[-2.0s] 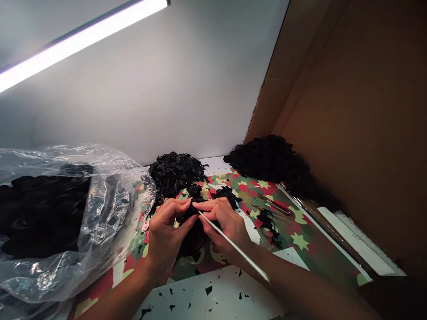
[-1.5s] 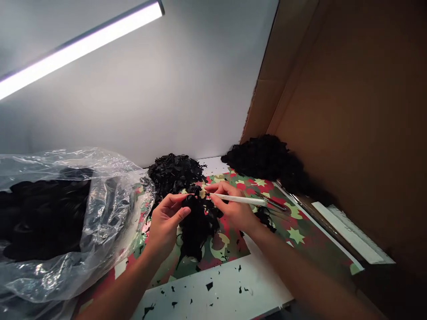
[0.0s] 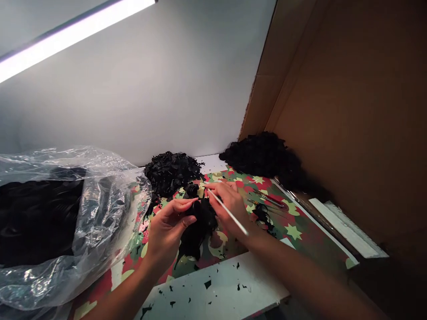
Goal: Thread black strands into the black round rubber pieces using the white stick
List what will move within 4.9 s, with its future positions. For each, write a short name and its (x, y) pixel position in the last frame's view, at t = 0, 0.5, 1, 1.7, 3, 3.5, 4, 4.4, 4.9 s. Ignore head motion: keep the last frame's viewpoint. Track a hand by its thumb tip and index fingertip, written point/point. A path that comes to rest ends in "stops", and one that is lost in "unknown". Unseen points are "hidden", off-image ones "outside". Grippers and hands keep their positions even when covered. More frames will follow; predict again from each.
white stick: (228, 212) (237, 194) (196, 236) (204, 243) (231, 223) (250, 206) (237, 245) (231, 253) (222, 203)
black round rubber piece: (191, 210) (181, 199) (190, 207) (191, 209) (188, 215) (186, 218) (180, 223) (180, 222) (175, 218)
left hand: (194, 213)/(191, 208) (184, 199)/(181, 194) (190, 209)/(189, 212) (183, 215)/(185, 222) (192, 220)/(189, 206) (192, 221)/(191, 214) (192, 223)/(192, 221) (191, 225)/(192, 224) (187, 221)/(185, 216)
right hand: (209, 195)/(205, 197) (219, 199)/(221, 205) (193, 214)/(196, 215) (196, 216)/(207, 223) (193, 218)/(197, 227) (228, 190)/(202, 201) (197, 233)/(197, 236) (196, 231)/(192, 238) (196, 195)/(201, 201)

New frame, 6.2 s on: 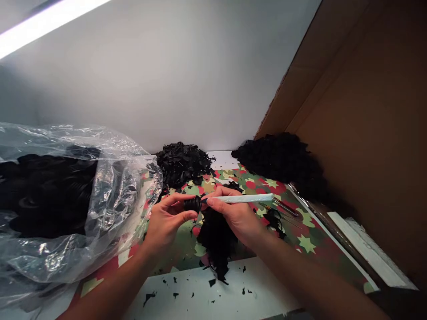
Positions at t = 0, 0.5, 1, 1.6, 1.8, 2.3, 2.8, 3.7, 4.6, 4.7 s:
white stick: (240, 199) (253, 188) (260, 180) (245, 210) (250, 220) (238, 234) (233, 236) (255, 200) (264, 220) (235, 234)
black round rubber piece: hidden hidden hidden (199, 197) (193, 193) (193, 204) (191, 207) (195, 199) (197, 203) (200, 203)
left hand: (198, 212)/(193, 199) (136, 195)/(141, 179) unknown
right hand: (207, 198)/(211, 207) (224, 189)/(229, 196) (227, 180)/(231, 184) (211, 200)/(212, 205) (212, 204)/(213, 208) (208, 213)/(205, 218) (205, 212)/(201, 217) (221, 189)/(224, 197) (221, 196)/(215, 198) (218, 196)/(209, 197)

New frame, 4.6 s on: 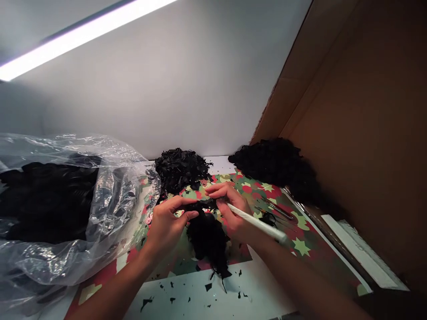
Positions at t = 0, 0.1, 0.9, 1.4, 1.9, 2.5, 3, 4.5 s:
white stick: (256, 223) (230, 237) (212, 220) (207, 225) (201, 231) (231, 189) (227, 190) (197, 224)
black round rubber piece: (195, 207) (197, 207) (202, 212) (195, 208) (198, 214) (210, 208) (197, 205) (182, 196)
left hand: (196, 210)/(198, 203) (195, 211)/(199, 204) (201, 213)/(206, 209) (198, 212)/(196, 204) (205, 215)/(207, 209) (207, 221)/(216, 224) (200, 209)/(196, 199) (178, 188)/(185, 185)
right hand: (216, 200)/(211, 203) (214, 201)/(205, 201) (210, 208)/(211, 207) (212, 192)/(209, 196) (210, 209)/(208, 214) (220, 190)/(220, 196) (214, 192)/(217, 198) (198, 211)/(192, 210)

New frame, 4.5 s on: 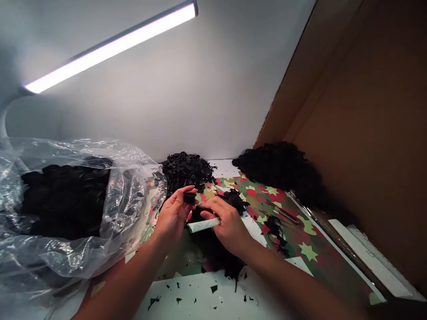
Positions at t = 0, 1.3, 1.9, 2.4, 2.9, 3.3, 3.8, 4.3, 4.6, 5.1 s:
white stick: (204, 225) (264, 204) (247, 231) (253, 204) (239, 196) (239, 195) (258, 231) (249, 241) (250, 240) (254, 216)
black round rubber piece: (189, 197) (204, 206) (202, 209) (208, 208) (208, 210) (208, 207) (206, 205) (200, 209) (199, 209) (207, 210)
left hand: (186, 189)/(191, 187) (204, 207)/(203, 205) (202, 209)/(205, 207) (208, 214)/(208, 206) (212, 219)/(208, 207) (205, 211)/(204, 209) (204, 210)/(204, 210) (204, 211)/(205, 210) (203, 211)/(205, 211) (208, 213)/(206, 211)
right hand: (205, 212)/(198, 211) (241, 191)/(218, 201) (213, 216)/(215, 221) (225, 195)/(226, 202) (213, 202)/(217, 217) (214, 203)/(214, 216) (219, 213)/(219, 211) (217, 220)/(212, 222) (216, 219)/(212, 221) (223, 198)/(224, 205)

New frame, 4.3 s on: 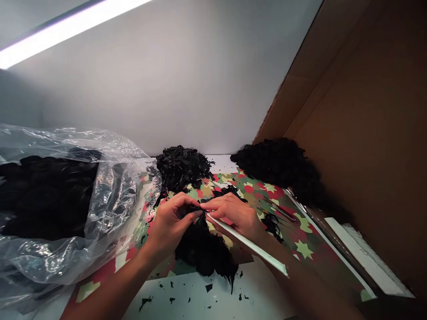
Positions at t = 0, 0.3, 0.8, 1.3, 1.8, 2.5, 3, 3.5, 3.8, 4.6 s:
white stick: (247, 244) (248, 242) (252, 216) (231, 197) (238, 192) (221, 224) (213, 216) (207, 211) (193, 206) (207, 200)
black round rubber piece: (195, 211) (194, 211) (202, 211) (202, 210) (205, 212) (198, 210) (199, 210) hidden hidden (40, 187)
black round rubber piece: hidden hidden hidden hidden hidden hidden hidden (185, 214) (181, 210) (195, 201)
left hand: (199, 210)/(201, 209) (199, 210)/(201, 209) (204, 212)/(202, 210) (206, 214)/(202, 204) (206, 213)/(205, 204) (193, 200)/(203, 201) (195, 199)/(204, 207) (59, 179)/(51, 169) (97, 176)/(98, 162) (192, 199)/(192, 191)
right hand: (213, 220)/(208, 222) (212, 219)/(208, 221) (220, 197)/(221, 204) (205, 206)/(211, 212) (211, 204)/(215, 215) (200, 223)/(206, 209) (207, 212)/(210, 211) (199, 215)/(200, 222) (188, 216)/(191, 217) (197, 208)/(201, 215)

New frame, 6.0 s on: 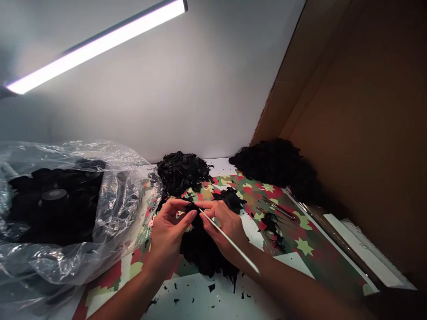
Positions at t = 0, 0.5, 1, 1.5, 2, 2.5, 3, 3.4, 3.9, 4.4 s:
white stick: (229, 241) (234, 208) (202, 242) (201, 232) (215, 220) (232, 208) (208, 253) (206, 247) (224, 192) (245, 214)
black round rubber piece: (191, 210) (191, 205) (195, 212) (197, 214) (191, 209) (195, 212) (193, 215) (197, 218) (196, 218) (193, 208)
left hand: (196, 210)/(189, 204) (187, 204)/(182, 192) (195, 215)/(199, 196) (197, 218)/(203, 222) (196, 214)/(192, 202) (201, 218)/(198, 207) (200, 217)/(199, 214) (200, 219)/(201, 218) (203, 223)/(196, 213) (195, 212)/(189, 200)
right hand: (203, 214)/(200, 219) (214, 198)/(208, 200) (202, 212)/(202, 218) (210, 207)/(211, 212) (208, 200)/(206, 208) (203, 206)/(206, 217) (204, 215)/(197, 215) (207, 212)/(203, 216) (216, 198)/(218, 199) (217, 200)/(208, 203)

